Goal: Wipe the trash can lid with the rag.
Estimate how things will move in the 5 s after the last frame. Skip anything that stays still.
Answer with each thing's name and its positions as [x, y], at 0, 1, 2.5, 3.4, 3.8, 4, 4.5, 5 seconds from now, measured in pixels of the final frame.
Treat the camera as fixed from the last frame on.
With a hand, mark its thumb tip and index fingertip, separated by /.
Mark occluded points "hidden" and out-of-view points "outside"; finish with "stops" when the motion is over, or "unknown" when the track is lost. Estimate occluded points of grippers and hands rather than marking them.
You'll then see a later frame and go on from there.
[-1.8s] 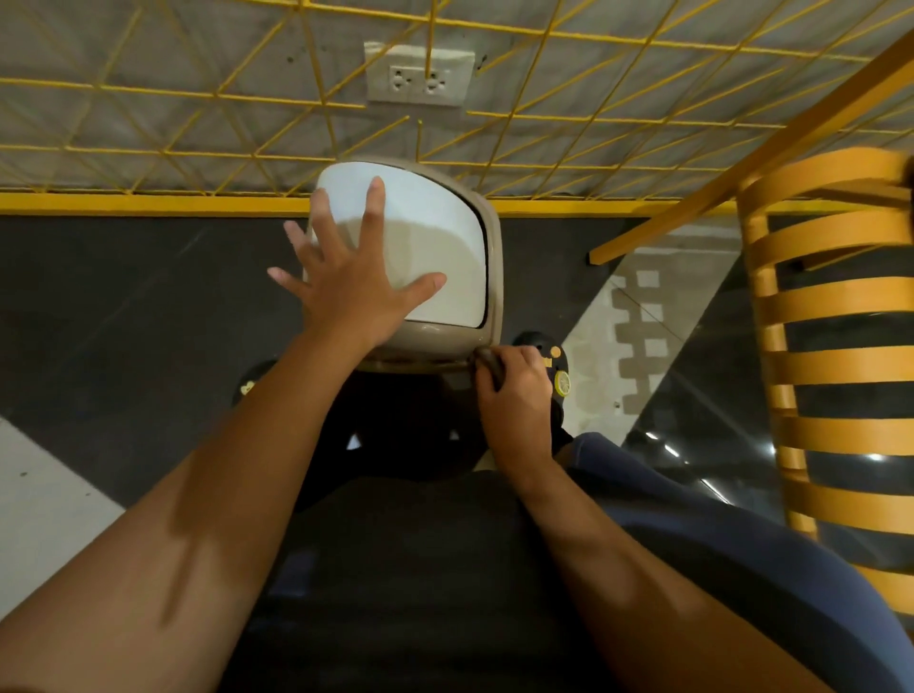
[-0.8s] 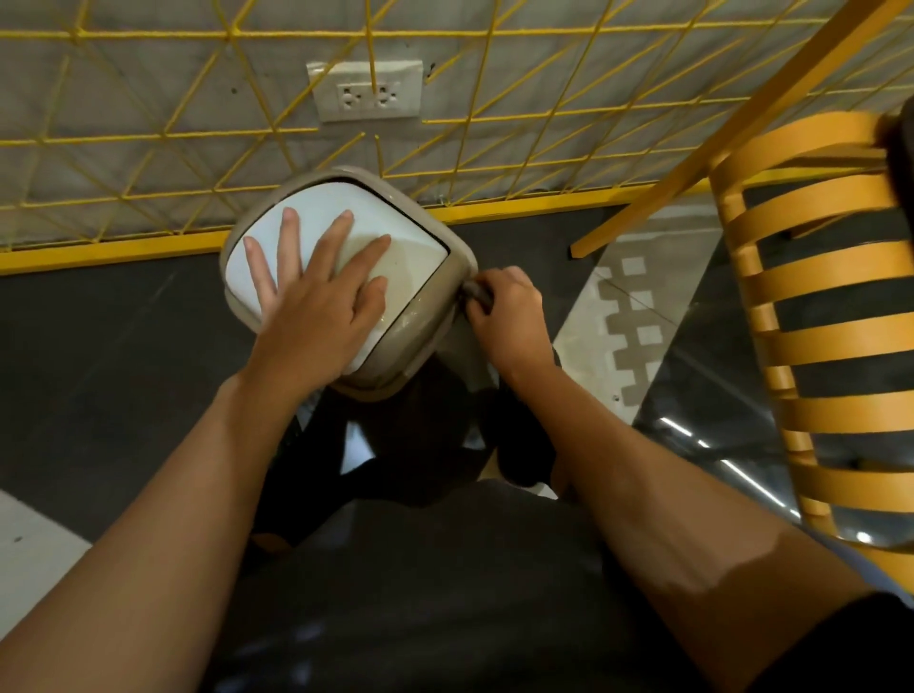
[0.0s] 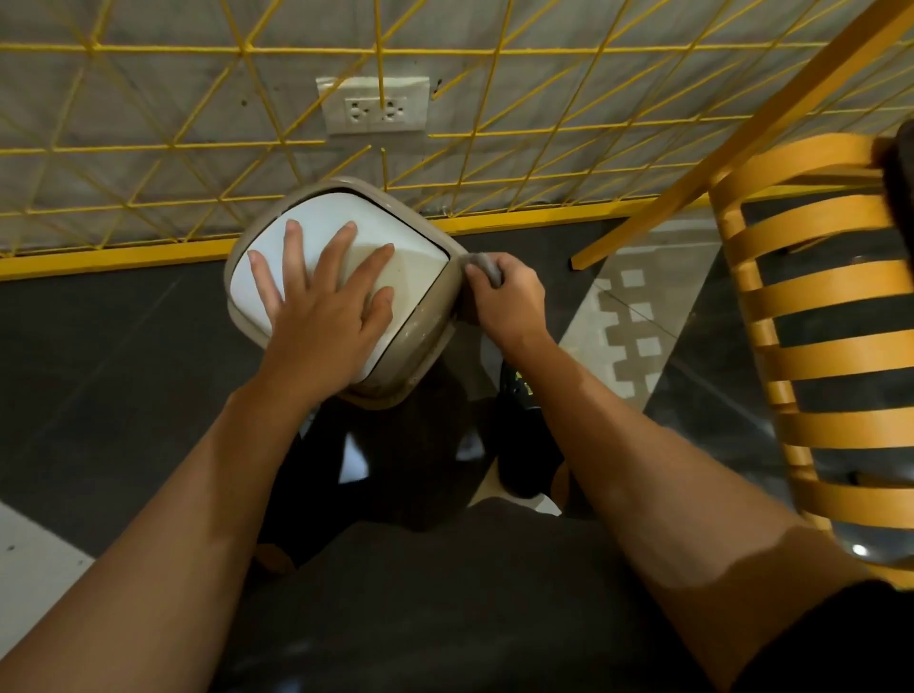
gray rag: [483, 270] [473, 246] [412, 391] [433, 356] [450, 329] [469, 282] [464, 306] [471, 271]
right hand: [471, 264]/[469, 261] [467, 240]/[471, 245] [400, 387]/[410, 364] [423, 356]/[422, 343] [444, 327]/[439, 317] [470, 288]/[456, 286] [468, 307]/[457, 306] [472, 274]/[466, 261]

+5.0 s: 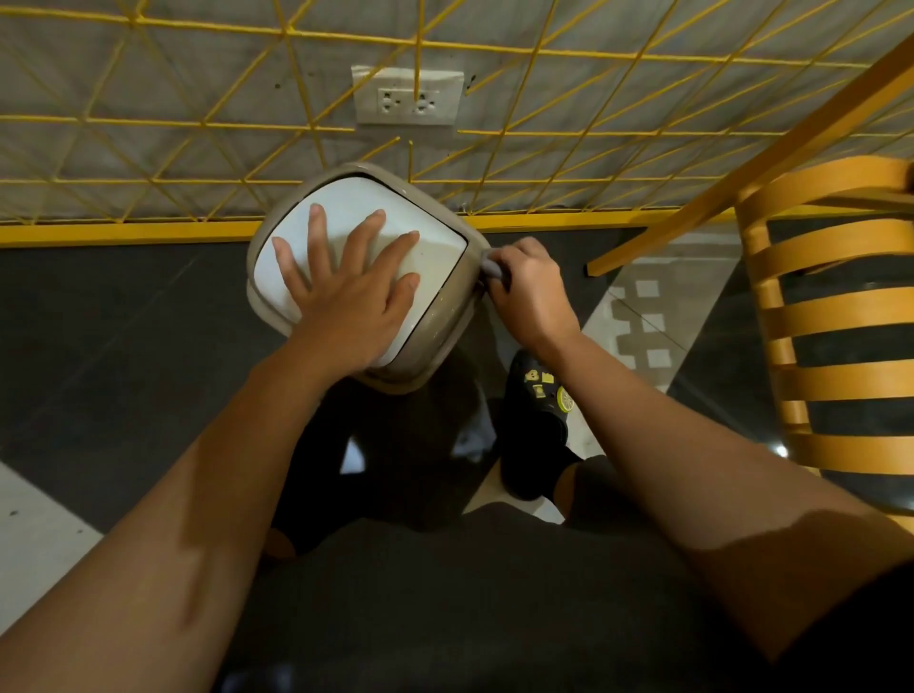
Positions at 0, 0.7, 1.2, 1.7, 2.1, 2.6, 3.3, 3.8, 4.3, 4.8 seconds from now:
gray rag: [493, 269] [475, 307] [468, 316] [466, 317] [459, 331] [425, 374] [480, 298] [475, 304] [444, 357] [457, 337]
right hand: [494, 272]/[489, 258] [475, 325]/[468, 308] [478, 346]/[467, 329] [475, 341]/[466, 329] [467, 351]/[457, 329] [433, 390]/[426, 384] [485, 321]/[468, 304] [488, 319]/[475, 310] [465, 370]/[456, 366] [469, 363]/[457, 362]

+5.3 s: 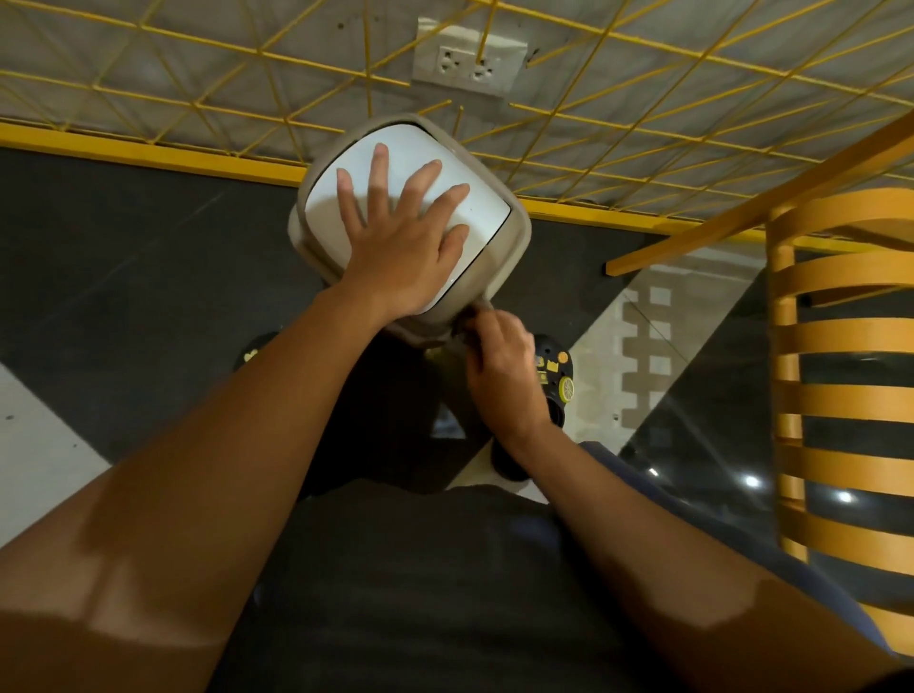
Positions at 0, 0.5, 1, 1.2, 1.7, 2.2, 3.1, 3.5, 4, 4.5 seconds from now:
gray rag: [470, 319] [489, 316] [376, 302] [364, 318] [437, 349] [388, 325] [365, 301] [301, 222] [315, 240] [362, 292]
left hand: [461, 223]/[465, 183] [408, 184]/[398, 143] [364, 296]/[325, 279] [372, 323]/[335, 302] [447, 348]/[417, 344] [396, 317]/[377, 313] [380, 297]/[353, 283] [316, 227]/[294, 210] [331, 241]/[304, 224] [377, 292]/[354, 282]
right hand: [478, 340]/[471, 329] [495, 295]/[503, 301] [485, 213]/[472, 209] [454, 232]/[476, 168] [445, 235]/[472, 188] [444, 234]/[473, 187] [445, 234]/[475, 187] [443, 236]/[473, 189] [441, 234]/[461, 184] [441, 235]/[461, 184]

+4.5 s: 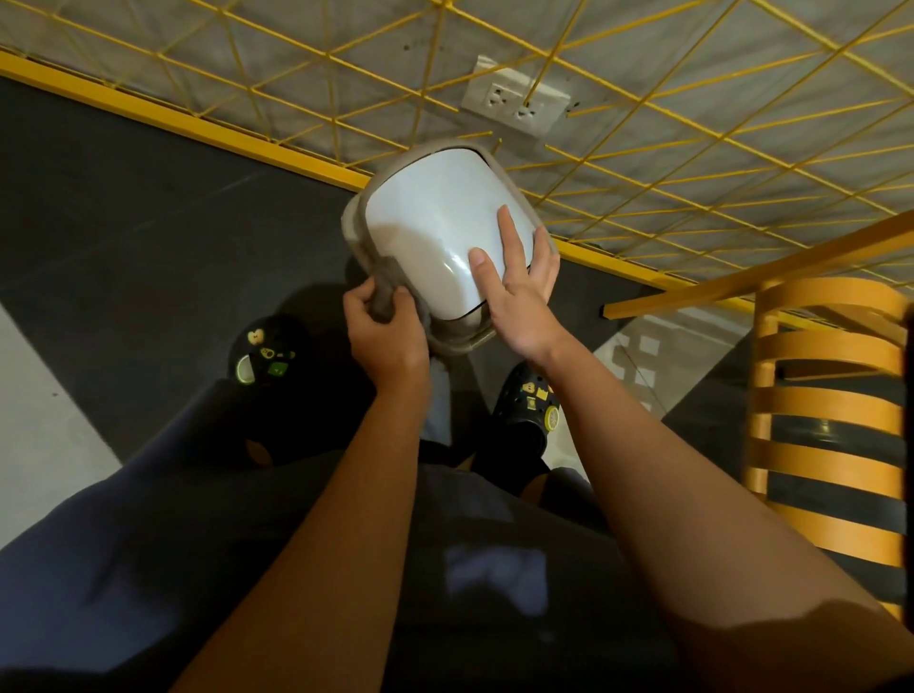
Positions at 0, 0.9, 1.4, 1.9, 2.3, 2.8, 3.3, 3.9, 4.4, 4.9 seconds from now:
small beige trash can with white swing lid: [447, 242] [446, 241] [442, 241] [446, 238] [448, 239] [442, 240] [446, 240] [459, 253] [471, 248] [469, 265]
gray rag: [387, 289] [359, 157] [388, 167] [432, 235] [345, 224] [423, 330] [391, 296] [419, 351] [459, 252] [530, 210]
left hand: [401, 291]/[381, 279] [359, 164]/[351, 135] [383, 189]/[385, 142] [433, 260]/[435, 226] [357, 230]/[338, 203] [436, 338]/[411, 318] [400, 303]/[378, 286] [435, 349]/[401, 350] [457, 246]/[431, 222] [471, 319]/[416, 176]
right hand: [472, 249]/[497, 207] [471, 247]/[494, 204] [471, 246]/[495, 205] [472, 247]/[494, 203] [471, 248]/[495, 206] [470, 247]/[496, 206] [472, 248]/[503, 211] [469, 260]/[511, 235] [541, 248]/[531, 223] [518, 211]/[553, 215]

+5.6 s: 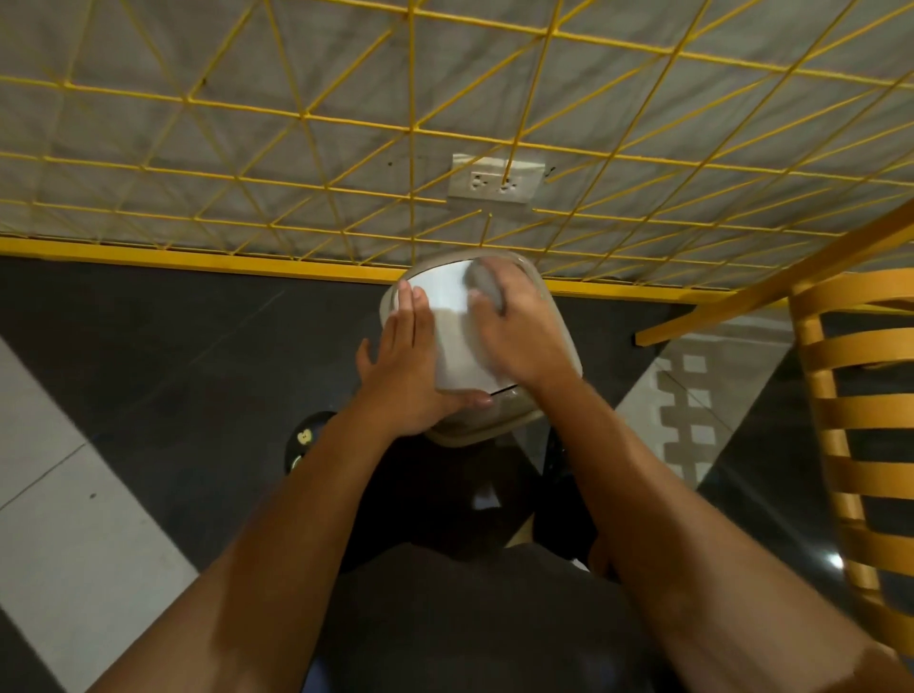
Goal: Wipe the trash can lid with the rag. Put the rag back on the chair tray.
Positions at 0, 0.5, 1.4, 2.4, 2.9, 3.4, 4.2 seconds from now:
gray rag: [486, 286] [535, 304] [573, 440] [586, 401] [588, 426] [818, 493] outside
left hand: [488, 395]/[417, 283] [490, 398]/[417, 282] [442, 342]/[404, 359] [390, 331]/[408, 331] [391, 323]/[408, 327] [818, 427]/[795, 468] outside
right hand: [474, 293]/[478, 261] [532, 310]/[542, 294] [547, 401]/[557, 411] [578, 393]/[540, 357] [579, 422]/[551, 382] [901, 477]/[820, 435] outside

